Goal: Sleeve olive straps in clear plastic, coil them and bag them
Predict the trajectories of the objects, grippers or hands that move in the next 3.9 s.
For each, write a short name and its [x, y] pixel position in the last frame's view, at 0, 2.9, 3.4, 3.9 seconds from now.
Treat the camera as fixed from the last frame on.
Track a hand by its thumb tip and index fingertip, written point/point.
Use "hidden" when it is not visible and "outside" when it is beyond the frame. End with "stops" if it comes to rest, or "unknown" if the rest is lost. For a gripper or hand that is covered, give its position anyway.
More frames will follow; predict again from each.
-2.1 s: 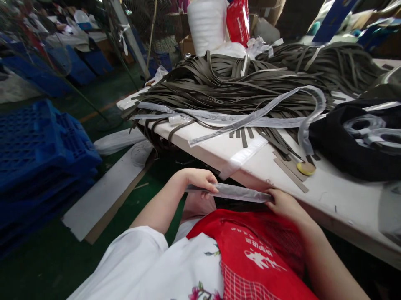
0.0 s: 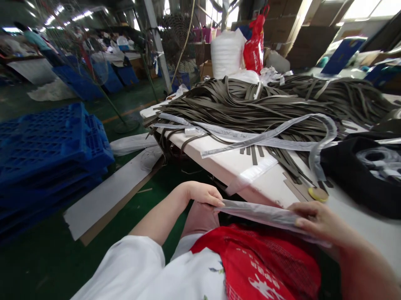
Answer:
olive strap in clear plastic sleeve: [260, 213] [238, 199] [246, 222] [234, 204]
left hand: [225, 209]/[215, 219] [239, 187]/[242, 204] [235, 219]/[230, 222] [231, 182]/[243, 188]
right hand: [289, 223]/[288, 221] [236, 215]/[228, 214] [252, 217]/[250, 216] [230, 251]/[222, 253]

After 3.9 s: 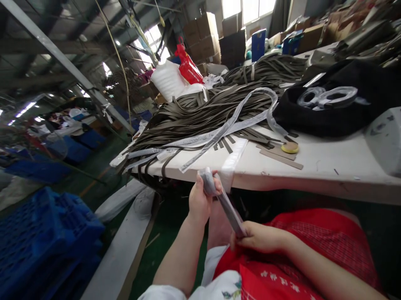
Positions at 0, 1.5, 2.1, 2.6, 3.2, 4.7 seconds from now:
olive strap in clear plastic sleeve: [219, 196] [244, 208] [241, 195] [258, 237] [256, 233] [255, 233]
left hand: [201, 177]/[218, 176] [248, 211]/[243, 217] [228, 180]/[245, 193] [253, 217]/[260, 217] [253, 217]/[257, 220] [252, 218]/[257, 220]
right hand: [240, 245]/[233, 252] [251, 207]/[256, 213] [245, 197]/[239, 204] [256, 221]/[261, 224] [283, 159]/[283, 160] [283, 160]/[284, 162]

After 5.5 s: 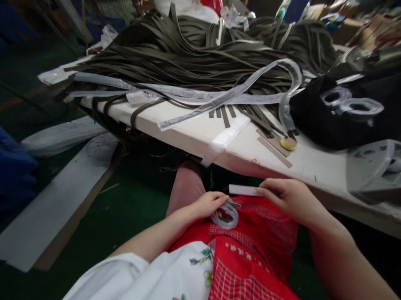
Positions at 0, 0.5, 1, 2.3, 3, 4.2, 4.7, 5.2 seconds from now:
olive strap in clear plastic sleeve: [225, 215] [225, 218] [227, 222] [237, 228] [231, 228] [235, 203] [239, 209] [243, 214]
small brown and white paper strip: [244, 191] [231, 203] [232, 208] [240, 214] [234, 212] [237, 207] [240, 213] [243, 219]
left hand: [231, 199]/[230, 206] [233, 199]/[233, 207] [232, 206]/[231, 213] [239, 222]/[240, 226] [233, 216]/[229, 212] [242, 203]/[237, 200] unknown
right hand: [262, 188]/[263, 191] [232, 213]/[231, 216] [239, 204]/[239, 209] [238, 201]/[237, 213] [238, 210]/[241, 222] [275, 207]/[269, 195] outside [398, 198]/[388, 202]

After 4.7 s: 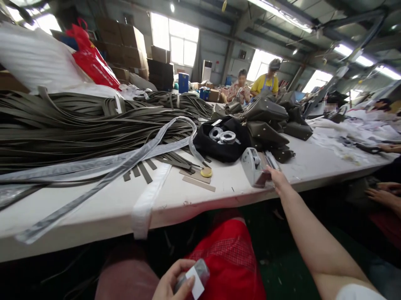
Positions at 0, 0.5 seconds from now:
right hand: [266, 166]/[264, 171] [266, 179]/[266, 183]

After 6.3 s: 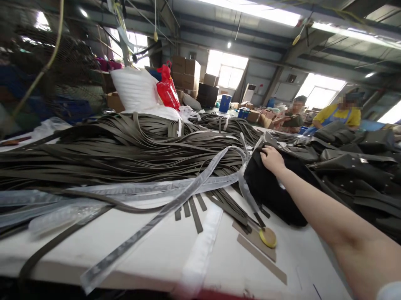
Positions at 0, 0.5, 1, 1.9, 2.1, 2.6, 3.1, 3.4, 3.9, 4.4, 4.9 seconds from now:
olive strap in clear plastic sleeve: [218, 157] [220, 159] [216, 158] [207, 176] [206, 178] [202, 181] [199, 184] [196, 185] [186, 250] outside outside
black fabric bag: [279, 185] [296, 195] stops
right hand: [263, 152]/[263, 150] [242, 250]/[234, 239] [260, 214]/[255, 213] outside/[279, 295] outside outside outside outside outside outside outside

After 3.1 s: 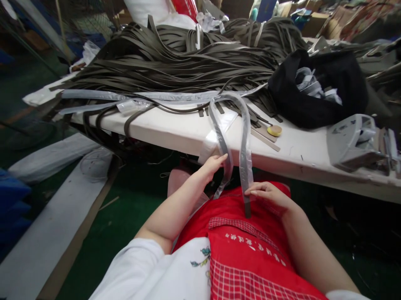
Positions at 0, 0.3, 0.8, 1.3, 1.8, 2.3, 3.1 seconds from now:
olive strap in clear plastic sleeve: [216, 100] [214, 101] [207, 146] [220, 188] [208, 187] [211, 188] [222, 166]
left hand: [229, 154]/[229, 160] [223, 165]/[225, 169] [237, 192]/[236, 198] [231, 206]/[232, 212] [207, 174]/[205, 186] [209, 185]/[204, 192] [205, 141]/[211, 143]
right hand: [251, 194]/[246, 194] [257, 184]/[248, 183] [252, 180]/[244, 179] [230, 189]/[225, 192] [216, 195]/[216, 192] [218, 185]/[221, 188] [213, 182]/[206, 183]

